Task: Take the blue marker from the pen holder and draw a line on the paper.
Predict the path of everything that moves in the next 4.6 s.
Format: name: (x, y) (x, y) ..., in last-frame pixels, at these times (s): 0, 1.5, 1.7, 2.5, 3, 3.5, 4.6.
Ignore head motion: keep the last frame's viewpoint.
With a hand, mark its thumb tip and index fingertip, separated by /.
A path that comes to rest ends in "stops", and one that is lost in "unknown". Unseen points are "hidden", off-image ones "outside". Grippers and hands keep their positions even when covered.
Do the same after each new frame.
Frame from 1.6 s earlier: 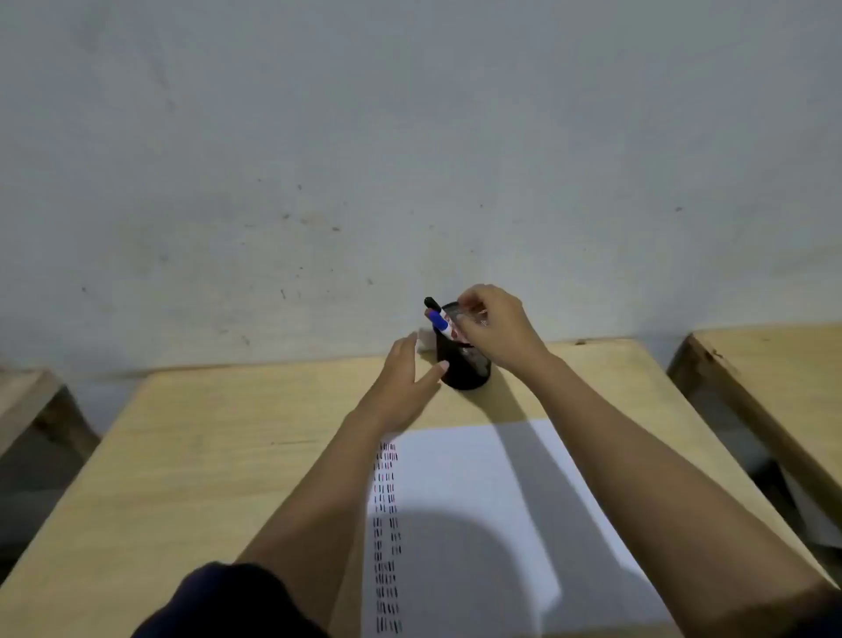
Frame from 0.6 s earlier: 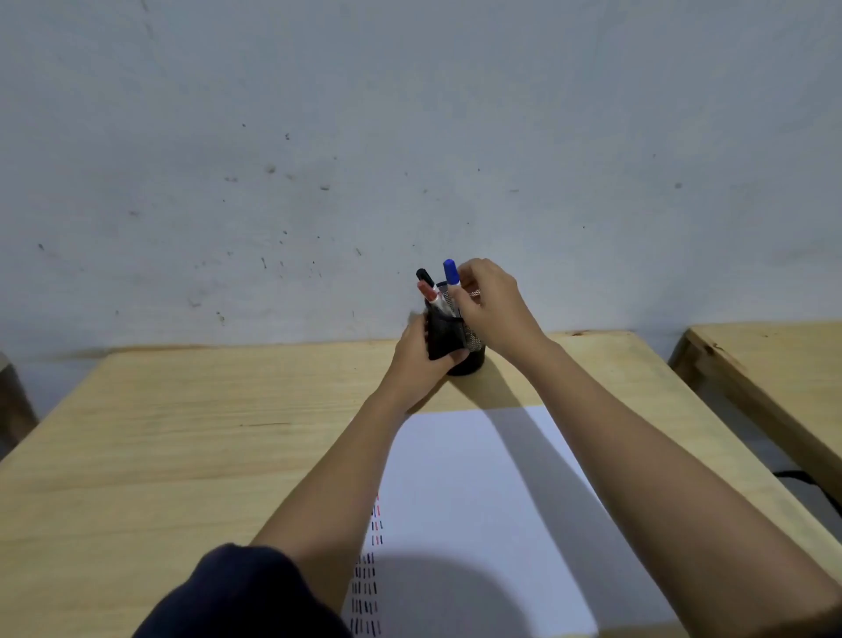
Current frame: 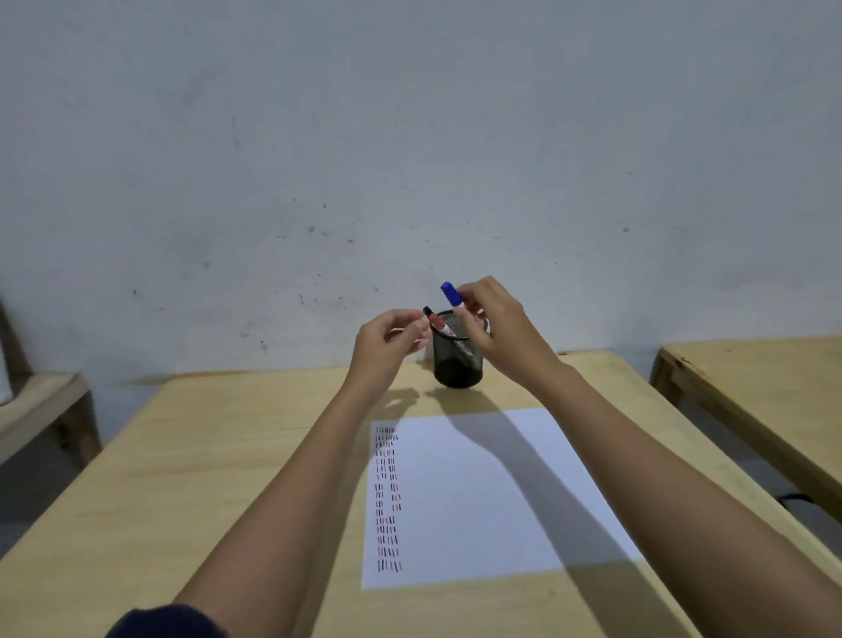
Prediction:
blue marker: (464, 313) (453, 391) (497, 388) (472, 391) (430, 390) (420, 403) (449, 430)
blue marker cap: (451, 293) (386, 401) (343, 412) (331, 427) (323, 436) stops
left hand: (419, 323)/(424, 316) (378, 392)/(385, 398) (344, 410)/(345, 416) (347, 410)/(331, 393) (381, 475)/(374, 450) (379, 490)/(365, 458) (383, 514)/(366, 470)
right hand: (458, 306)/(453, 301) (453, 377)/(443, 385) (492, 375)/(481, 384) (436, 391)/(448, 385) (389, 408)/(406, 407) (388, 427)/(400, 419) (406, 435)/(422, 429)

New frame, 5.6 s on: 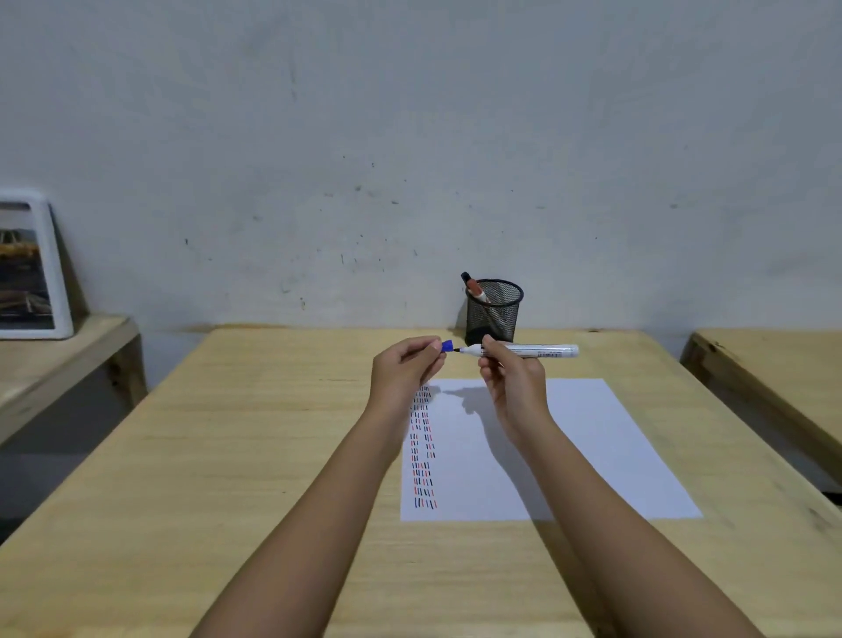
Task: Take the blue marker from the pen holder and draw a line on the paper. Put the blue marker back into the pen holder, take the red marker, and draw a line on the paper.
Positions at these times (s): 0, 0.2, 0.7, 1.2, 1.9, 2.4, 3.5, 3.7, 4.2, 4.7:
blue marker: (520, 350) (523, 350) (512, 346) (471, 378) (530, 250) (492, 288) stops
red marker: (485, 303) (485, 303) (485, 303) (485, 303) (485, 303) (485, 303) (496, 300) (496, 298) (520, 263) (493, 311)
blue marker cap: (446, 346) (456, 351) (455, 356) (429, 338) (543, 210) (480, 264) (472, 270) stops
red marker cap: (474, 288) (474, 288) (474, 288) (474, 288) (474, 288) (474, 288) (494, 262) (498, 263) (520, 230) (491, 296)
left hand: (440, 347)/(441, 342) (448, 348)/(450, 343) (453, 352)/(457, 348) (433, 336)/(434, 324) (513, 332)/(501, 309) (516, 324)/(493, 303) (506, 325)/(485, 309) (504, 334)/(485, 316) (476, 309)/(478, 305) (483, 305)/(484, 298)
right hand: (483, 340)/(481, 341) (484, 339)/(485, 342) (471, 340)/(471, 345) (483, 397)/(483, 385) (522, 248)/(523, 244) (493, 294)/(488, 289) (483, 295)/(486, 295) (488, 297)/(486, 295) (508, 260)/(501, 252) (484, 313)/(475, 307)

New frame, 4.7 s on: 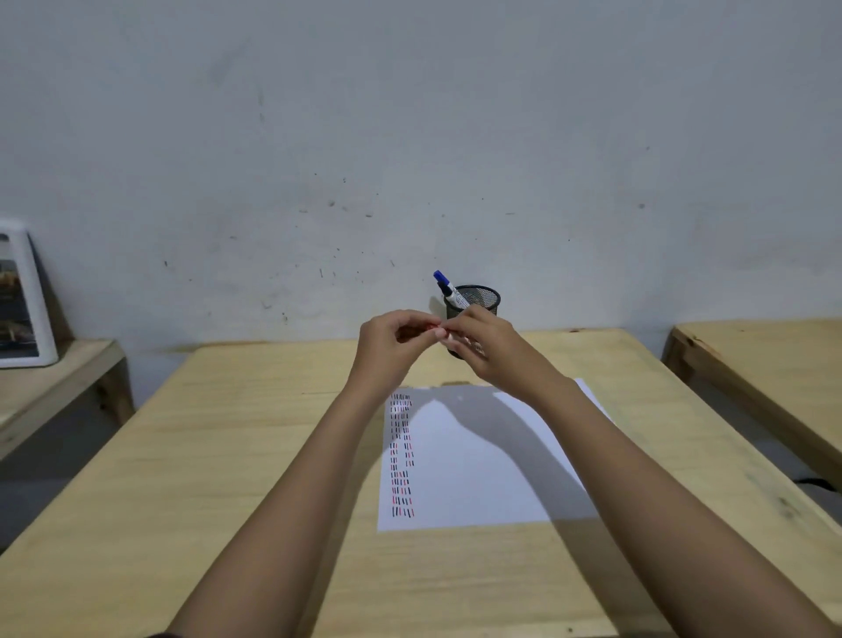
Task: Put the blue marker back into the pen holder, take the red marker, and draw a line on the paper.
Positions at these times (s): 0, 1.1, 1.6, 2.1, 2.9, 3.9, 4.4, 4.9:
red marker: (451, 338) (475, 354) (478, 362) (469, 365) (445, 377) (473, 391) (477, 398) (469, 361)
red marker cap: (435, 329) (399, 374) (341, 410) (342, 416) (344, 427) (344, 427) (370, 400) (398, 373)
left hand: (444, 331)/(444, 324) (392, 365)/(405, 374) (348, 410)/(347, 419) (364, 402)/(348, 389) (408, 464)/(385, 417) (410, 477)/(390, 438) (360, 423)/(363, 430) (397, 370)/(399, 366)
right hand: (448, 338)/(439, 332) (473, 345)/(461, 349) (448, 361)/(463, 357) (428, 374)/(440, 366) (413, 402)/(418, 392) (433, 398)/(441, 396) (444, 390)/(447, 391) (433, 355)/(435, 359)

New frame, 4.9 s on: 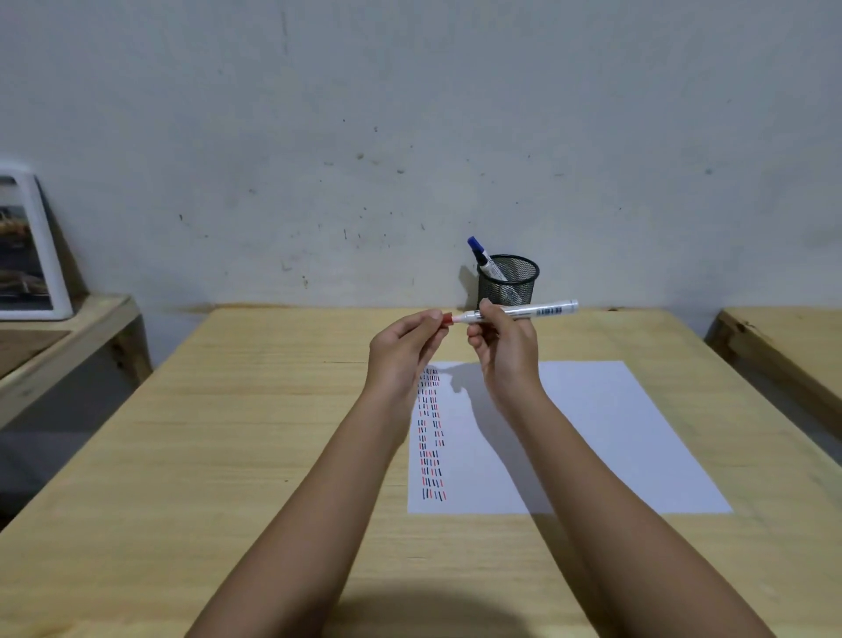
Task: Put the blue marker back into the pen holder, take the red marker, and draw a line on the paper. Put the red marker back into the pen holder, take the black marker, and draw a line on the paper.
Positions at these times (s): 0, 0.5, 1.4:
red marker: (516, 312) (510, 322) (496, 330)
red marker cap: (446, 318) (448, 329) (482, 272)
left hand: (440, 317)/(442, 313) (444, 324)/(447, 322) (479, 268)/(479, 270)
right hand: (478, 303)/(481, 308) (467, 315)/(465, 319) (486, 339)/(494, 330)

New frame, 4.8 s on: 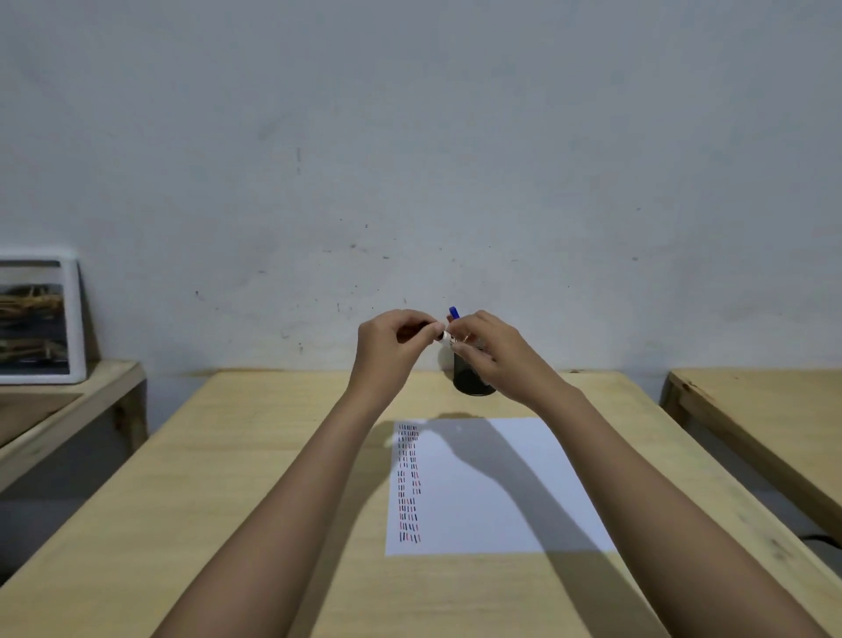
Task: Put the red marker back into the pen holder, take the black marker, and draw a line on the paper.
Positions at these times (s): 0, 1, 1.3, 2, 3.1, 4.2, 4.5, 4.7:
black marker: (446, 334) (461, 384) (462, 374) (453, 392) (449, 409) (457, 428) (465, 437) (462, 425)
black marker cap: (435, 329) (405, 396) (361, 400) (353, 431) (346, 450) (346, 450) (346, 450) (343, 462)
left hand: (439, 325)/(442, 329) (403, 384)/(409, 391) (366, 387)/(373, 400) (365, 439)/(362, 434) (401, 474)/(396, 447) (402, 492)/(397, 465) (370, 479)/(368, 461) (367, 455)/(363, 439)
right hand: (455, 341)/(445, 338) (477, 371)/(464, 376) (476, 363)/(461, 363) (449, 384)/(453, 389) (414, 428)/(432, 421) (418, 434)/(435, 433) (442, 431)/(441, 430) (441, 423)/(439, 423)

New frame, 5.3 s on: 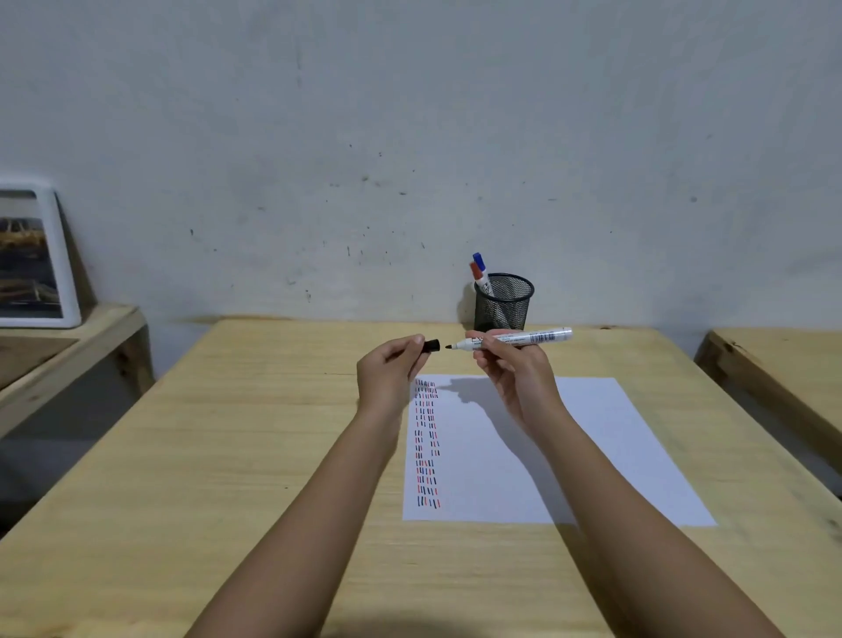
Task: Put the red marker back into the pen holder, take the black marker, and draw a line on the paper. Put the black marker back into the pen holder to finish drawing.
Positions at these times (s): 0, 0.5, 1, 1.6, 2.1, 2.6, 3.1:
black marker: (512, 339) (509, 341) (503, 353) (466, 364) (517, 289) (497, 279) (495, 297)
black marker cap: (430, 346) (446, 354) (445, 370) (426, 334) (535, 227) (497, 232) (493, 250)
left hand: (422, 341)/(424, 339) (439, 342)/(441, 343) (442, 351)/(446, 357) (427, 320)/(427, 314) (482, 311)/(476, 298) (514, 320)/(496, 287) (508, 326)/(490, 300)
right hand: (481, 337)/(477, 336) (478, 339)/(469, 339) (475, 350)/(477, 351) (471, 384)/(473, 366) (512, 292)/(516, 280) (501, 283)/(497, 278) (500, 298)/(493, 294)

